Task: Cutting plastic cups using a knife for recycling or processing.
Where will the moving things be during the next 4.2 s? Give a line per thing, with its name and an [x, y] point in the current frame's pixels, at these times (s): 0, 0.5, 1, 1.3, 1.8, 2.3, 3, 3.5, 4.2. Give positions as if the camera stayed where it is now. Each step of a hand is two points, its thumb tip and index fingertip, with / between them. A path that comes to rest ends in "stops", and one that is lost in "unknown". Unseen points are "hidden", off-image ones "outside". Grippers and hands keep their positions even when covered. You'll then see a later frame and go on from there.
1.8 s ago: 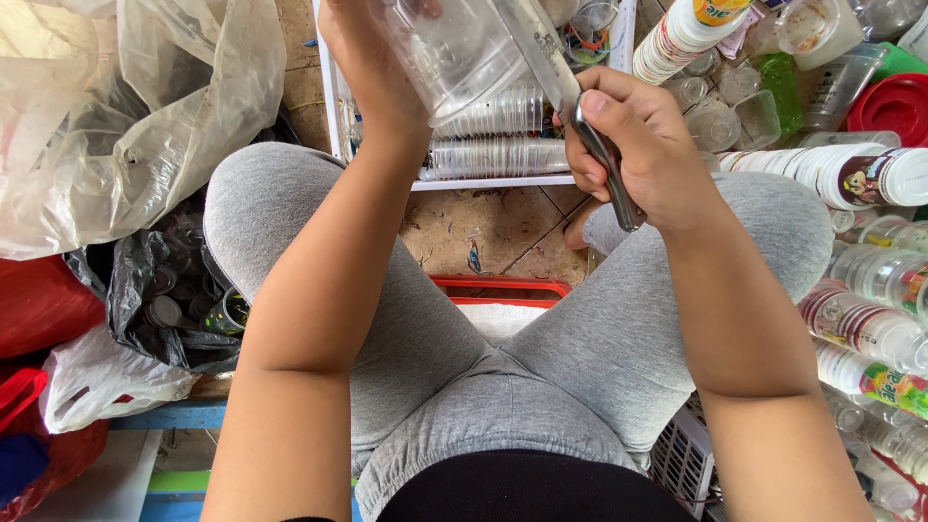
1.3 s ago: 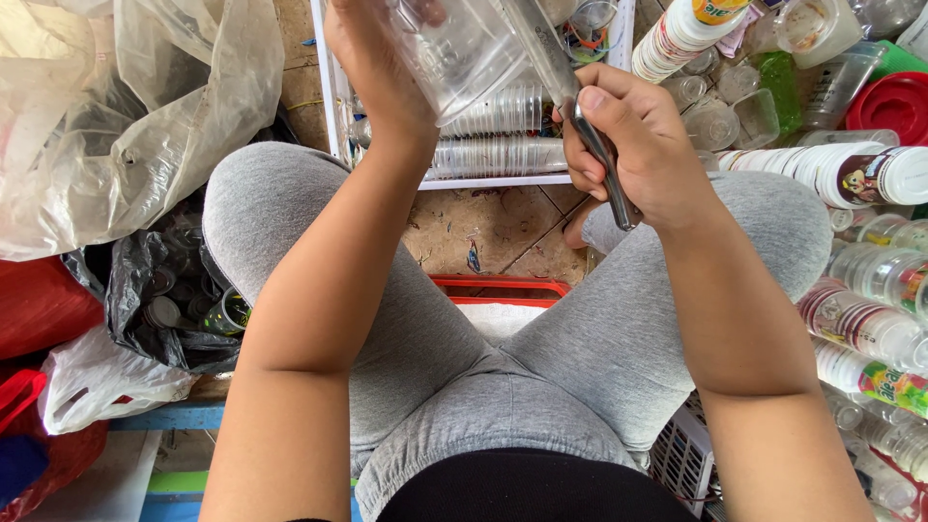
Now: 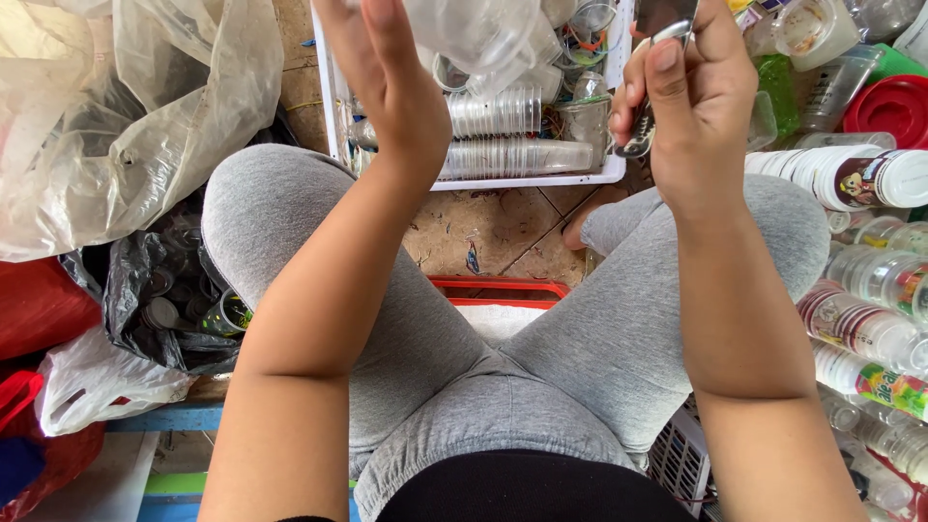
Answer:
clear plastic cup: [467, 26] [418, 47] [410, 42] [402, 35] [407, 24] [407, 40] [393, 27] [398, 26] [405, 27]
steel kitchen knife: [664, 26] [590, 78] [542, 99] [533, 101] [525, 106] [542, 95] [525, 110] [525, 107] [521, 102]
left hand: [380, 12]/outside [362, 130]/outside [316, 78]/outside [298, 62]/outside [326, 65]/[295, 16] [297, 39]/outside [319, 53]/[280, 15] [287, 62]/[260, 4] [307, 52]/outside
right hand: [658, 48]/[649, 26] [624, 113]/[628, 85] [561, 133]/[602, 100] [542, 143]/[587, 107] [526, 147]/[581, 112] [542, 134]/[589, 102] [532, 146]/[576, 114] [529, 147]/[575, 108] [523, 142]/[575, 109]

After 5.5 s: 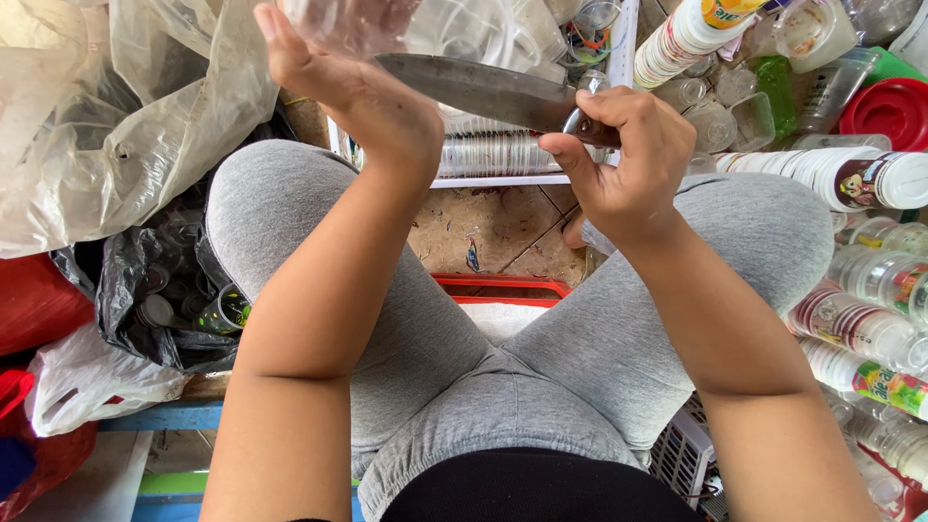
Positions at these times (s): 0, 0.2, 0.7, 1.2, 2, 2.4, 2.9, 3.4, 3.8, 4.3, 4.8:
clear plastic cup: [394, 20] [392, 21] [405, 28] [395, 26] [432, 48] [487, 91] [487, 94] [498, 106] [501, 107] [484, 95] [480, 90]
steel kitchen knife: [531, 103] [531, 103] [530, 105] [530, 105] [649, 38] [620, 58] [618, 59] [605, 66] [601, 66] [617, 52] [614, 64]
left hand: [280, 51]/[262, 5] [272, 56]/outside [299, 53]/outside [282, 45]/outside [323, 24]/outside [422, 152]/[474, 42] [440, 160]/[486, 49] [466, 176]/[506, 66] [473, 182]/[511, 69] [447, 165]/[490, 47] [435, 174]/[456, 48]
right hand: [535, 142]/[583, 109] [537, 142]/[583, 109] [537, 142]/[583, 109] [537, 145]/[583, 109] [672, 61]/[646, 62] [570, 103]/[565, 96] [568, 104]/[568, 105] [552, 119]/[556, 112] [554, 116]/[556, 111] [577, 92]/[566, 93] [551, 129]/[552, 97]

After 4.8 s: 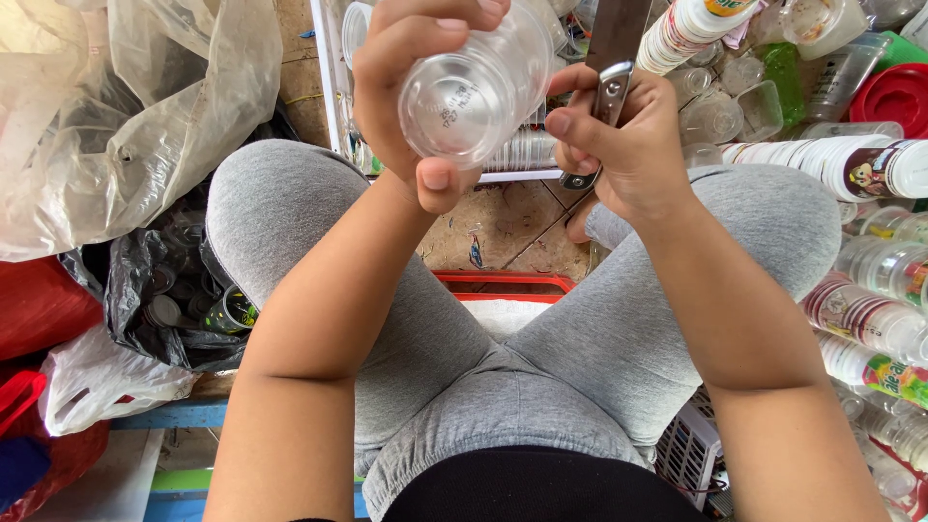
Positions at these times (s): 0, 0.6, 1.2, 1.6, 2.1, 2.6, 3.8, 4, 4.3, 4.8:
clear plastic cup: [478, 84] [496, 84] [507, 78] [524, 90] [518, 87] [509, 84] [487, 65] [449, 35] [456, 31] [511, 65]
steel kitchen knife: [618, 55] [628, 61] [636, 55] [637, 51] [634, 52] [630, 58] [626, 69] [631, 69] [640, 55] [642, 52]
left hand: [433, 172]/[453, 41] [466, 180]/[460, 45] [483, 175]/[469, 42] [519, 191]/[498, 65] [511, 193]/[485, 60] [497, 192]/[474, 55] [405, 131]/[403, 2] [322, 40]/outside [352, 49]/outside [482, 162]/[448, 28]
right hand: [553, 123]/[554, 91] [554, 126]/[565, 105] [568, 107]/[574, 89] [567, 123]/[585, 69] [567, 118]/[583, 81] [561, 125]/[578, 84] [566, 131]/[571, 131] [574, 128]/[576, 124] [576, 116]/[575, 92] [569, 110]/[576, 89]

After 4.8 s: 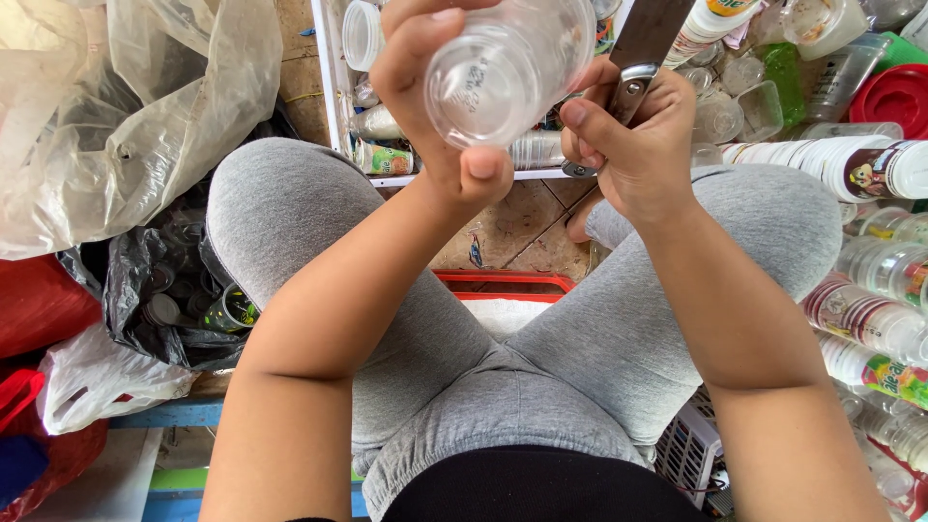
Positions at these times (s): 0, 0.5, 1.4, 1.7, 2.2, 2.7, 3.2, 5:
clear plastic cup: [510, 65] [532, 84] [541, 84] [540, 81] [538, 82] [536, 80] [540, 82] [477, 34]
steel kitchen knife: [642, 52] [650, 48] [651, 43] [650, 41] [648, 41] [651, 41] [650, 41] [686, 39]
left hand: [482, 162]/[447, 28] [524, 197]/[493, 72] [540, 198]/[504, 73] [541, 194]/[504, 73] [539, 196]/[502, 69] [539, 194]/[498, 72] [539, 198]/[502, 72] outside
right hand: [569, 110]/[576, 89] [586, 98]/[589, 83] [598, 85]/[600, 71] [598, 84]/[598, 71] [591, 89]/[594, 70] [589, 89]/[594, 72] [595, 87]/[597, 75] [649, 78]/[632, 73]

